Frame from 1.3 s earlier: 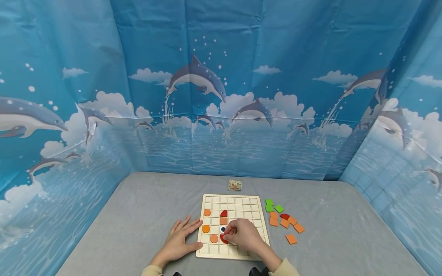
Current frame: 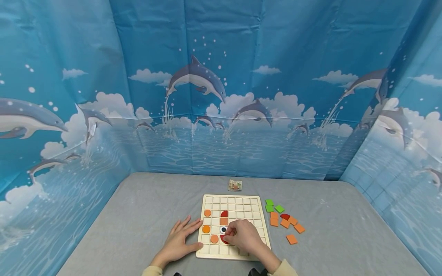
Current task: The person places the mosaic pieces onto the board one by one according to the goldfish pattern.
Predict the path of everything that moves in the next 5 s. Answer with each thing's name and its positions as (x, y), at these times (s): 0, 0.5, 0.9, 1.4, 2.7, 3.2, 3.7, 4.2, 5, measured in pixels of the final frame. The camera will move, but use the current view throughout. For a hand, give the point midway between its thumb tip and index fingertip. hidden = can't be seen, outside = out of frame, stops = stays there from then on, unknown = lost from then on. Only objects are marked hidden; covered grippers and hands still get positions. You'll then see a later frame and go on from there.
orange square tile: (292, 239) (292, 239) (292, 239) (292, 239) (292, 238) (292, 239) (293, 241) (293, 240) (281, 235)
right hand: (232, 239) (231, 239) (236, 236) (255, 230) (294, 239) (296, 241) (297, 244) (296, 242) (287, 236)

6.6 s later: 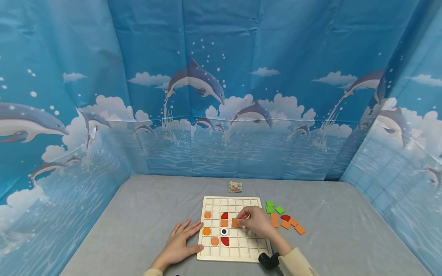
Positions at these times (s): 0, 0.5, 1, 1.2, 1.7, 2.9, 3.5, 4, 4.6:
right hand: (244, 222) (241, 222) (241, 222) (240, 222) (241, 223) (249, 223) (268, 221) (277, 223) (280, 224)

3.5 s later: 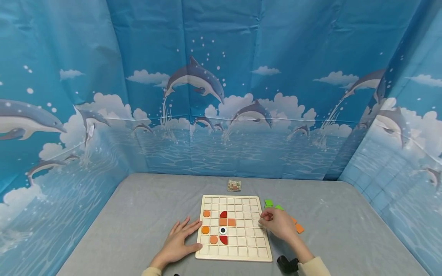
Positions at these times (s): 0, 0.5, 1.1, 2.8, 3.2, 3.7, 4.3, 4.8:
orange square tile: hidden (274, 222) (275, 222) (273, 225) (266, 222) (253, 222) (248, 221) (248, 222)
right hand: (267, 220) (276, 223) (279, 224) (278, 225) (273, 221) (260, 220) (255, 219) (254, 219)

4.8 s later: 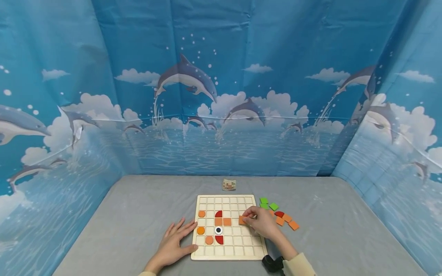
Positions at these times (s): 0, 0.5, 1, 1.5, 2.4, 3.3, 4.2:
right hand: (249, 218) (249, 219) (245, 219) (243, 220) (242, 221) (241, 223) (253, 221)

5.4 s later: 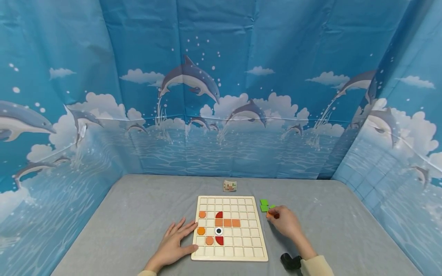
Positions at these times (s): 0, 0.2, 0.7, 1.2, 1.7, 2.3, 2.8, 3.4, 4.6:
orange square tile: (270, 215) (270, 216) (269, 219) (269, 218) (269, 219) (267, 220) (263, 218) (242, 225) (229, 231)
right hand: (276, 217) (276, 217) (275, 220) (275, 221) (274, 220) (275, 221) (270, 219) (250, 225) (237, 231)

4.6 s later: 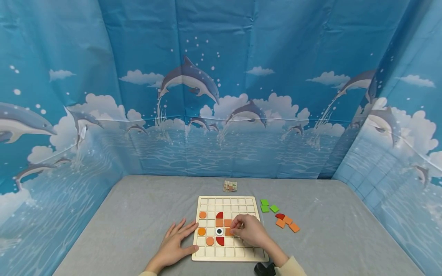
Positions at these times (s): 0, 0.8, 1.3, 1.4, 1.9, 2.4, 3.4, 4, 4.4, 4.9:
right hand: (238, 231) (236, 230) (236, 231) (236, 231) (237, 231) (239, 229) (274, 219) (291, 222) (296, 225) (299, 228)

